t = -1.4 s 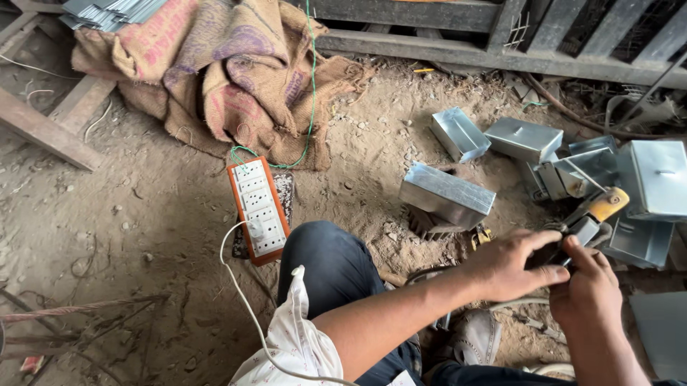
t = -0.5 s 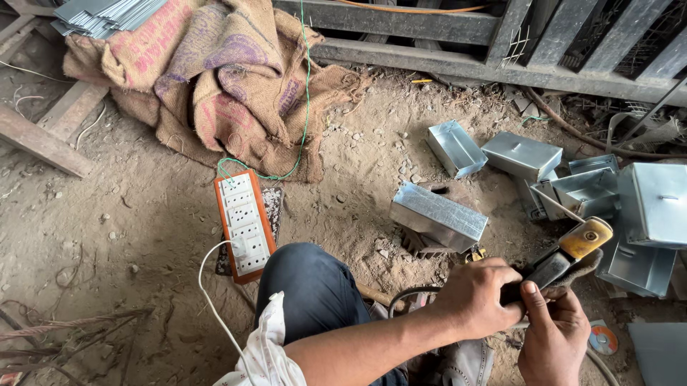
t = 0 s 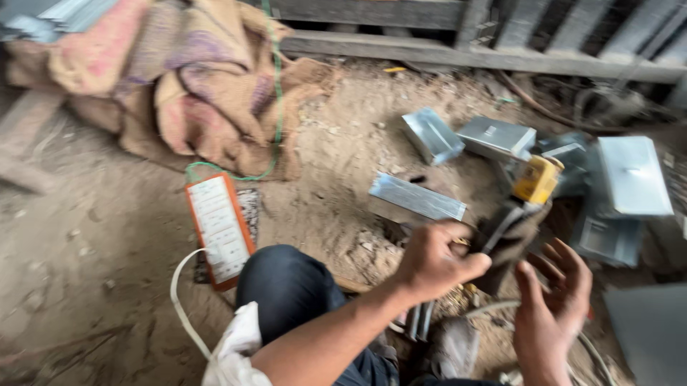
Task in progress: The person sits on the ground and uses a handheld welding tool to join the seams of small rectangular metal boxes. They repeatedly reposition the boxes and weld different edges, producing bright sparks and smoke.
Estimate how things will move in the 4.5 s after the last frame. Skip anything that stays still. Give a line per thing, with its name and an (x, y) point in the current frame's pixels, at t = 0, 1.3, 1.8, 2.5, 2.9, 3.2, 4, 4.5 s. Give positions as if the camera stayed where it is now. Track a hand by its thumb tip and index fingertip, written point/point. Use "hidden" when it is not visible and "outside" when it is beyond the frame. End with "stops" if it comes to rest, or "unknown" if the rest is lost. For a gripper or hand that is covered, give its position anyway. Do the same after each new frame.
yellow and black welding electrode holder: (511, 223) (535, 267) (531, 267) (524, 267) (522, 267) (522, 266) (500, 263) (476, 255)
left hand: (481, 261)/(479, 252) (494, 302)/(495, 278) (492, 302)/(493, 280) (487, 301)/(489, 285) (486, 298)/(488, 284) (485, 298)/(489, 284) (462, 292)/(458, 279) (408, 226)/(414, 184)
right hand: (524, 266)/(557, 244) (505, 281)/(535, 257) (500, 280)/(522, 265) (495, 279)/(514, 268) (494, 277)/(511, 266) (493, 277)/(510, 268) (477, 270)/(496, 263) (454, 260)/(477, 257)

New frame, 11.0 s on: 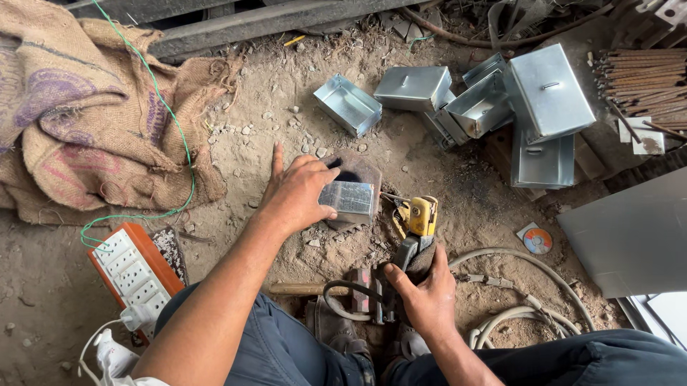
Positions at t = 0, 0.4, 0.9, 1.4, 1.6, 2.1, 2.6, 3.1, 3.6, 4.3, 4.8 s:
left hand: (334, 223)/(335, 174) (331, 222)/(333, 176) (333, 222)/(332, 180) (327, 220)/(328, 187) (329, 220)/(331, 184) (330, 220)/(331, 184) (334, 208)/(340, 173) (334, 206)/(329, 167) (322, 173)/(327, 159) (314, 166)/(325, 160) (308, 167)/(324, 158)
right hand: (389, 267)/(413, 252) (389, 267)/(414, 247) (388, 262)/(413, 243) (394, 262)/(421, 243) (390, 264)/(416, 243) (386, 264)/(410, 245) (397, 260)/(422, 238) (393, 271)/(417, 253) (389, 273)/(413, 256) (388, 275)/(412, 256) (396, 273)/(421, 251)

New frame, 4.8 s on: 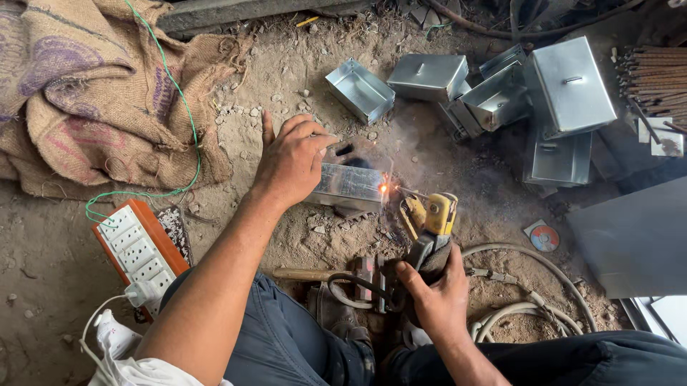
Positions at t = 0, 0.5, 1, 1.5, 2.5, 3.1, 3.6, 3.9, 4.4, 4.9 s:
yellow and black welding electrode holder: (428, 249) (418, 253) (416, 255) (429, 257) (467, 233) (480, 230) (474, 232) (473, 238) stops
small rectangular sheet-metal box: (343, 186) (344, 186) (343, 187) (343, 186) (346, 188) (367, 152) (347, 168) (339, 175) (339, 179) (345, 188)
left hand: (316, 153)/(332, 144) (315, 152)/(333, 143) (316, 150)/(332, 143) (327, 156)/(335, 139) (334, 201)/(342, 170) (355, 186)/(342, 146) (345, 190)/(339, 162) (346, 200)/(344, 183) (354, 167)/(353, 134) (332, 154)/(343, 163)
right hand: (401, 264)/(427, 243) (393, 273)/(420, 253) (390, 273)/(415, 255) (399, 270)/(427, 248) (443, 240)/(460, 224) (456, 235)/(473, 227) (447, 237)/(466, 232) (446, 242)/(465, 234) (441, 246)/(458, 238) (442, 245)/(459, 239)

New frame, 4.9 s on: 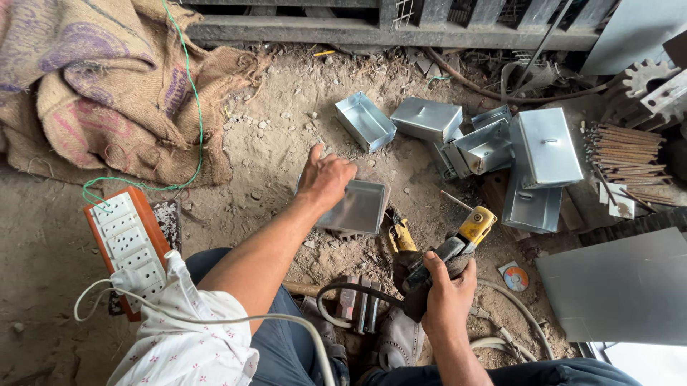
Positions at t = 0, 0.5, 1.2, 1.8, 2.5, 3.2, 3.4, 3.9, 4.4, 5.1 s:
yellow and black welding electrode holder: (455, 252) (445, 251) (428, 252) (428, 250) (419, 253) (418, 252) (416, 254) (423, 252) (413, 253) (432, 248)
small rectangular sheet-metal box: (342, 203) (353, 186) (355, 184) stops
left hand: (334, 171)/(343, 179) (341, 174)/(348, 181) (355, 193)/(355, 178) stops
right hand: (431, 256)/(445, 253) (422, 256)/(439, 251) (403, 262)/(424, 252) (403, 262)/(422, 253) (396, 266)/(415, 257) (395, 267)/(414, 255) (394, 269)/(414, 256) (396, 265)/(422, 253) (391, 266)/(414, 253) (406, 260)/(430, 247)

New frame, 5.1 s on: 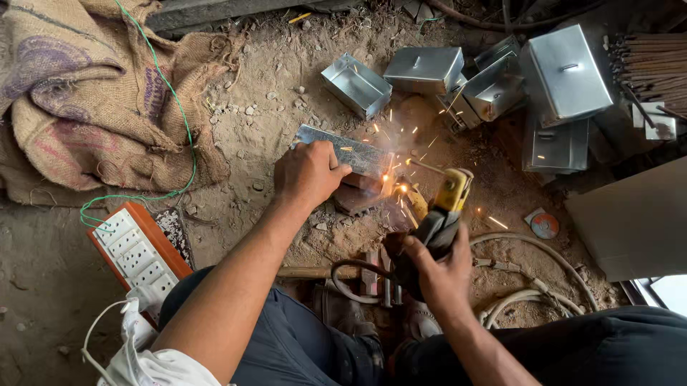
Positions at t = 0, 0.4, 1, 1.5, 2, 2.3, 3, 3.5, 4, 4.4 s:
yellow and black welding electrode holder: (437, 224) (433, 224) (426, 222) (425, 223) (424, 223) (422, 223) (432, 218) (429, 212) (429, 216) (431, 218)
left hand: (349, 170)/(330, 169) (349, 172)/(330, 169) (341, 167)/(324, 166) (337, 164)/(319, 163) stops
right hand: (408, 242)/(436, 223) (407, 238)/(429, 223) (403, 240)/(421, 225) (402, 241)/(420, 228) (401, 241)/(419, 229) (400, 243)/(418, 226) (408, 234)/(426, 218) (408, 228)/(422, 216) (407, 229)/(419, 215) (411, 229)/(426, 213)

